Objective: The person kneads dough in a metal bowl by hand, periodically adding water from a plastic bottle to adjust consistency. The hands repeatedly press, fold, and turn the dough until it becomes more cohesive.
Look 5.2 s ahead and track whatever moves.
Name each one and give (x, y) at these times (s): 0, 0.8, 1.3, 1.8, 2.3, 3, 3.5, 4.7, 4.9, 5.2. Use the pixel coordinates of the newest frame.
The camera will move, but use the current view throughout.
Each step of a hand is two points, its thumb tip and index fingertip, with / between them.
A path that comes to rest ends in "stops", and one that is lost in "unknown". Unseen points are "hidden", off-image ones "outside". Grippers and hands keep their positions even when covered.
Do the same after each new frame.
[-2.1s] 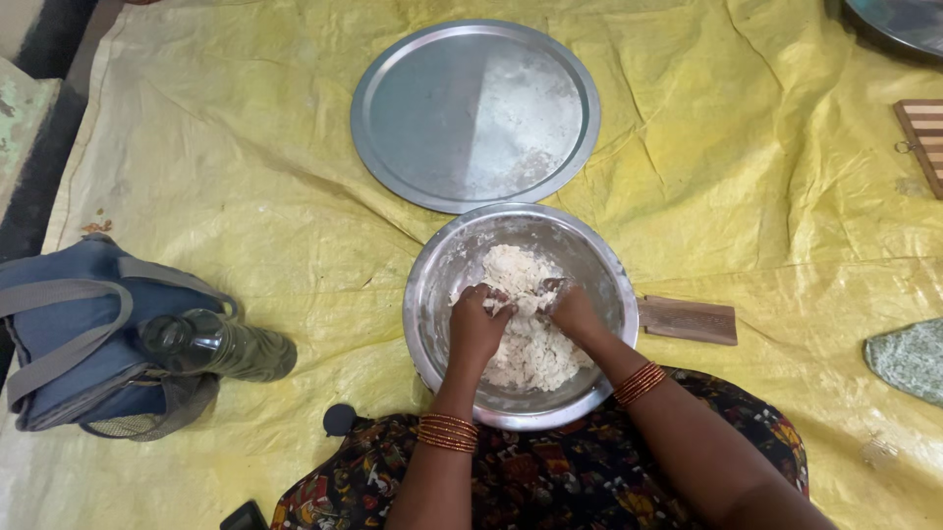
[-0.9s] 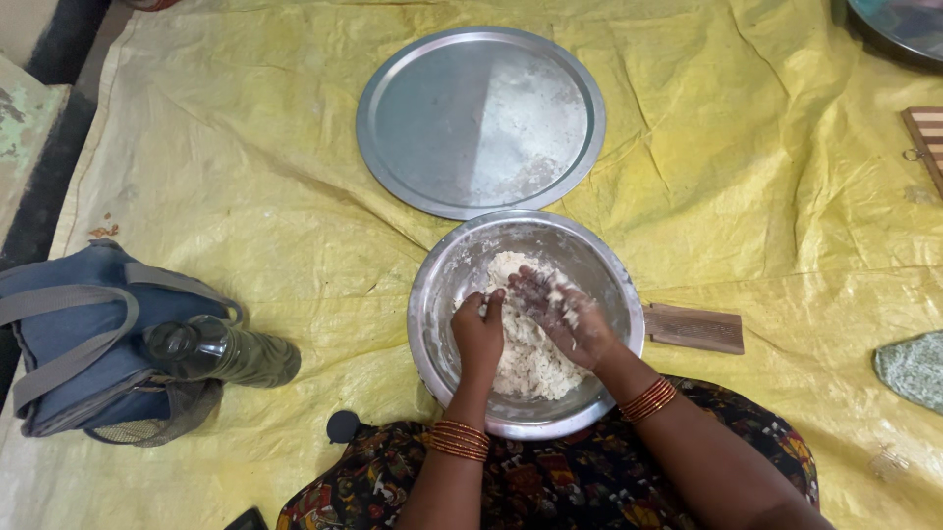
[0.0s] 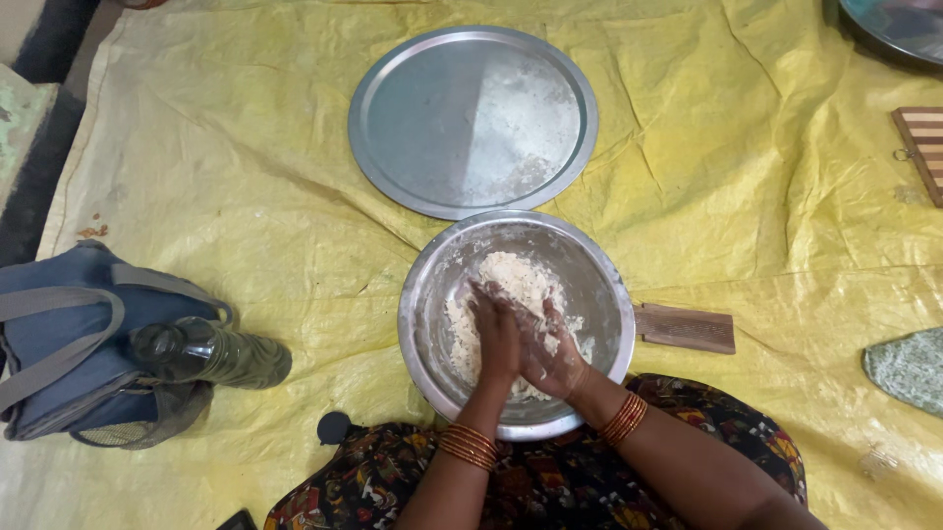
left hand: (498, 296)/(472, 280) (473, 295)/(472, 293) (555, 312)/(541, 306) (505, 310)/(520, 323) (470, 304)/(496, 311) (504, 300)/(500, 306) (476, 299)/(481, 285) (542, 305)/(539, 298) (535, 303)/(536, 304) (510, 303)/(500, 302)
right hand: (549, 299)/(500, 305) (519, 328)/(497, 329) (533, 296)/(533, 289) (504, 336)/(497, 289) (501, 366)/(494, 323) (513, 373)/(506, 348) (507, 377)/(488, 340) (574, 276)/(543, 252) (572, 279)/(532, 262) (530, 296)/(513, 274)

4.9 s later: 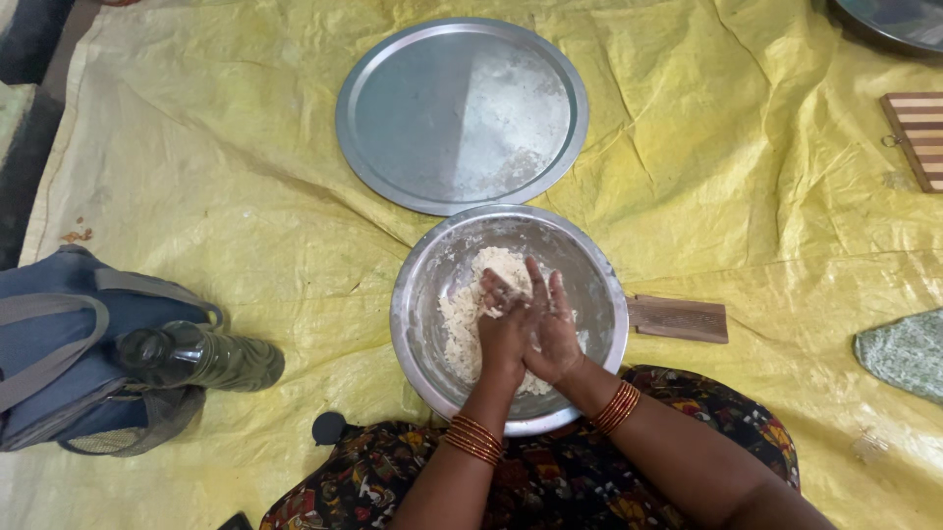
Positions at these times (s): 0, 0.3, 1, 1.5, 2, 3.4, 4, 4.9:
left hand: (525, 300)/(526, 300) (500, 300)/(491, 300) (457, 294)/(479, 292) (477, 300)/(488, 306) (436, 295)/(485, 281) (523, 326)/(516, 289) (516, 325)/(501, 277) (529, 319)/(484, 258)
right hand: (561, 276)/(521, 259) (519, 294)/(502, 272) (484, 372)/(474, 313) (495, 365)/(473, 317) (482, 348)/(469, 323) (530, 281)/(526, 293) (527, 298)/(521, 299) (514, 309)/(507, 318)

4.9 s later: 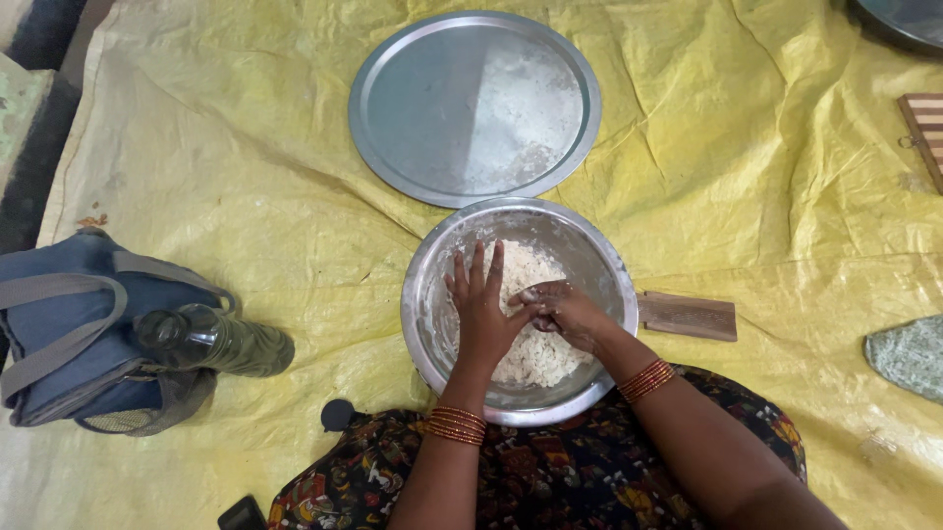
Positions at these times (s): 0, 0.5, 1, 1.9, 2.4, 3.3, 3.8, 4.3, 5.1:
left hand: (542, 307)/(499, 244) (585, 353)/(550, 350) (559, 330)/(548, 321) (525, 307)/(516, 309) (514, 304)/(514, 292) (546, 312)/(550, 301) (533, 310)/(529, 306) (499, 306)/(504, 281) (505, 305)/(506, 278)
right hand: (527, 297)/(519, 306) (546, 272)/(529, 275) (540, 275)/(552, 278) (556, 274)/(559, 270) (548, 289)/(555, 269) (577, 247)/(519, 247) (564, 254)/(506, 256) (541, 268)/(515, 270) (526, 299)/(536, 298)

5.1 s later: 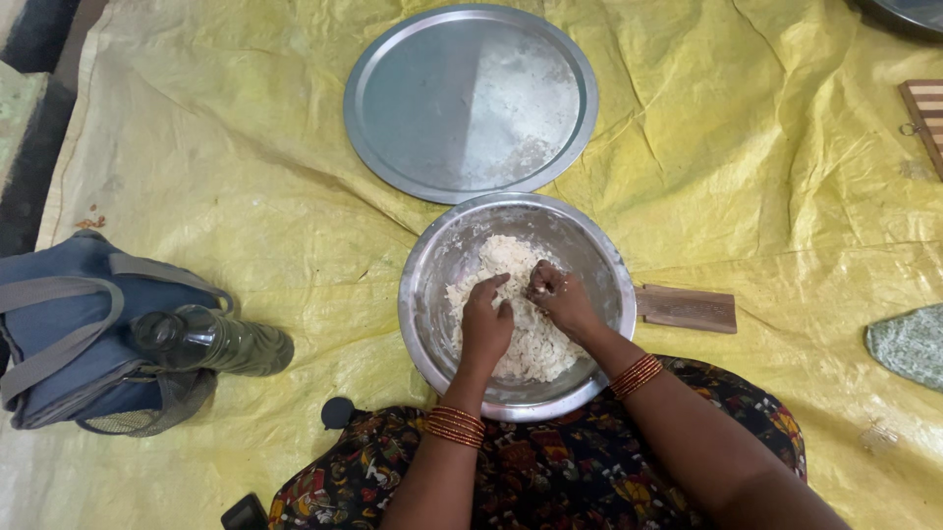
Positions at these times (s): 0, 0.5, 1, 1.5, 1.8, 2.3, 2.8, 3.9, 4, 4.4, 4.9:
left hand: (505, 302)/(506, 274) (516, 295)/(505, 265) (533, 301)/(509, 270) (523, 302)/(522, 300) (499, 292)/(500, 288) (521, 303)/(503, 270) (521, 299)/(520, 295) (584, 342)/(588, 322) (580, 333)/(573, 302) (533, 312)/(513, 259) (499, 282)/(471, 242)
right hand: (526, 295)/(537, 294) (537, 252)/(533, 274) (592, 243)/(519, 244) (564, 253)/(498, 266) (551, 258)/(513, 266) (530, 287)/(515, 256) (539, 274)/(534, 280) (627, 232)/(561, 219) (624, 237)/(557, 222) (525, 280)/(517, 256) (525, 284)/(516, 272)

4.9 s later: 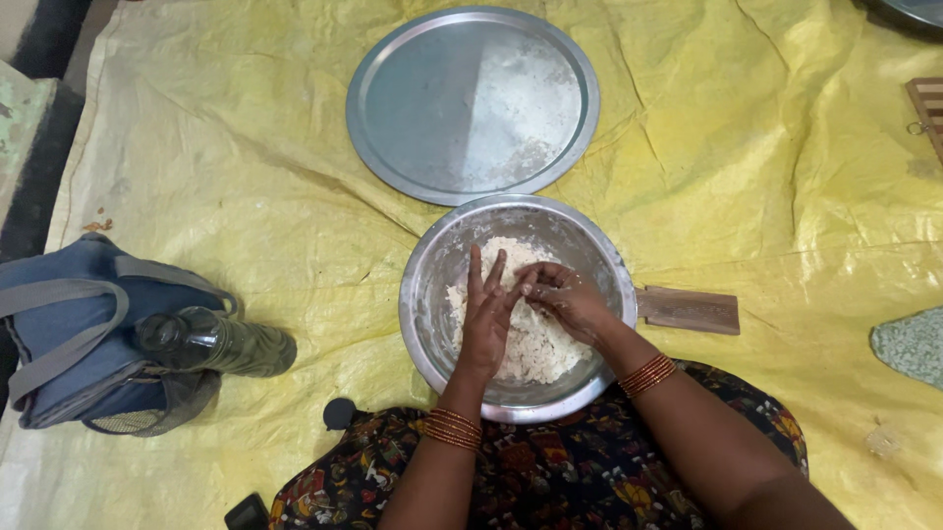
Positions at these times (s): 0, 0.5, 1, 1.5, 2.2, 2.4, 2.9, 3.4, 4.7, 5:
translucent grey plastic water bottle: (222, 344) (222, 344) (222, 344) (222, 344) (222, 344) (222, 344) (222, 344) (225, 349) (406, 302) (407, 303)
left hand: (498, 285)/(471, 245) (431, 277)/(470, 245) (459, 276)/(503, 255) (502, 281)/(508, 255) (495, 291)/(486, 265) (489, 298)/(482, 276) (446, 314)/(439, 320) (284, 359)/(224, 352) (450, 330)/(432, 261) (446, 326)/(449, 267)
right hand: (526, 286)/(517, 275) (529, 292)/(522, 276) (532, 280)/(527, 273) (530, 285)/(515, 277) (538, 278)/(537, 271) (551, 279)/(543, 239) (538, 308)/(525, 286) (535, 295)/(521, 274) (554, 246)/(553, 251) (535, 260)/(533, 261)

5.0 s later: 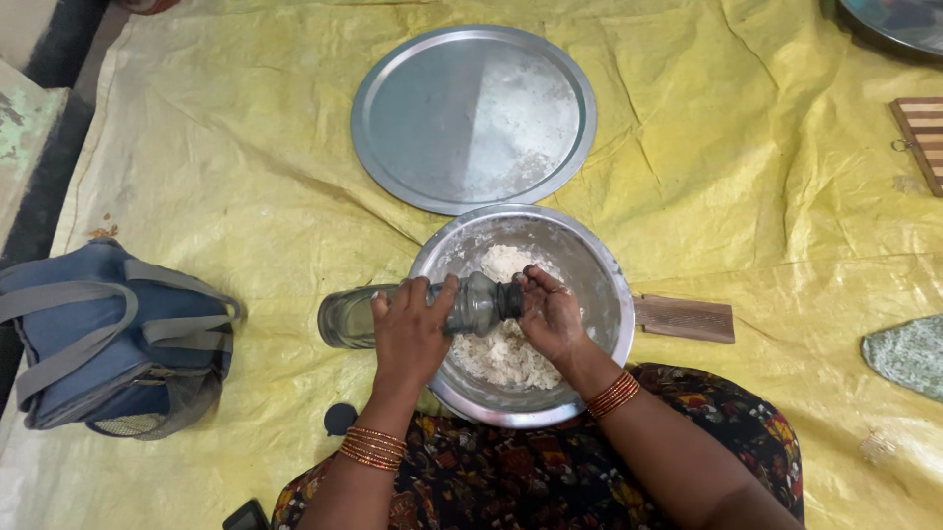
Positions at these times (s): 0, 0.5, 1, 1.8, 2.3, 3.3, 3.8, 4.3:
left hand: (448, 336)/(452, 278) (432, 320)/(456, 275) (453, 329)/(422, 265) (444, 329)/(413, 268) (456, 326)/(468, 277) (462, 327)/(435, 263) (452, 323)/(418, 261) (454, 327)/(421, 265)
right hand: (535, 271)/(533, 272) (533, 273)/(525, 274) (557, 264)/(565, 277) (560, 283)/(544, 271) (551, 274)/(543, 270) (519, 294)/(513, 304) (595, 323)/(591, 322) (595, 258)/(568, 239)

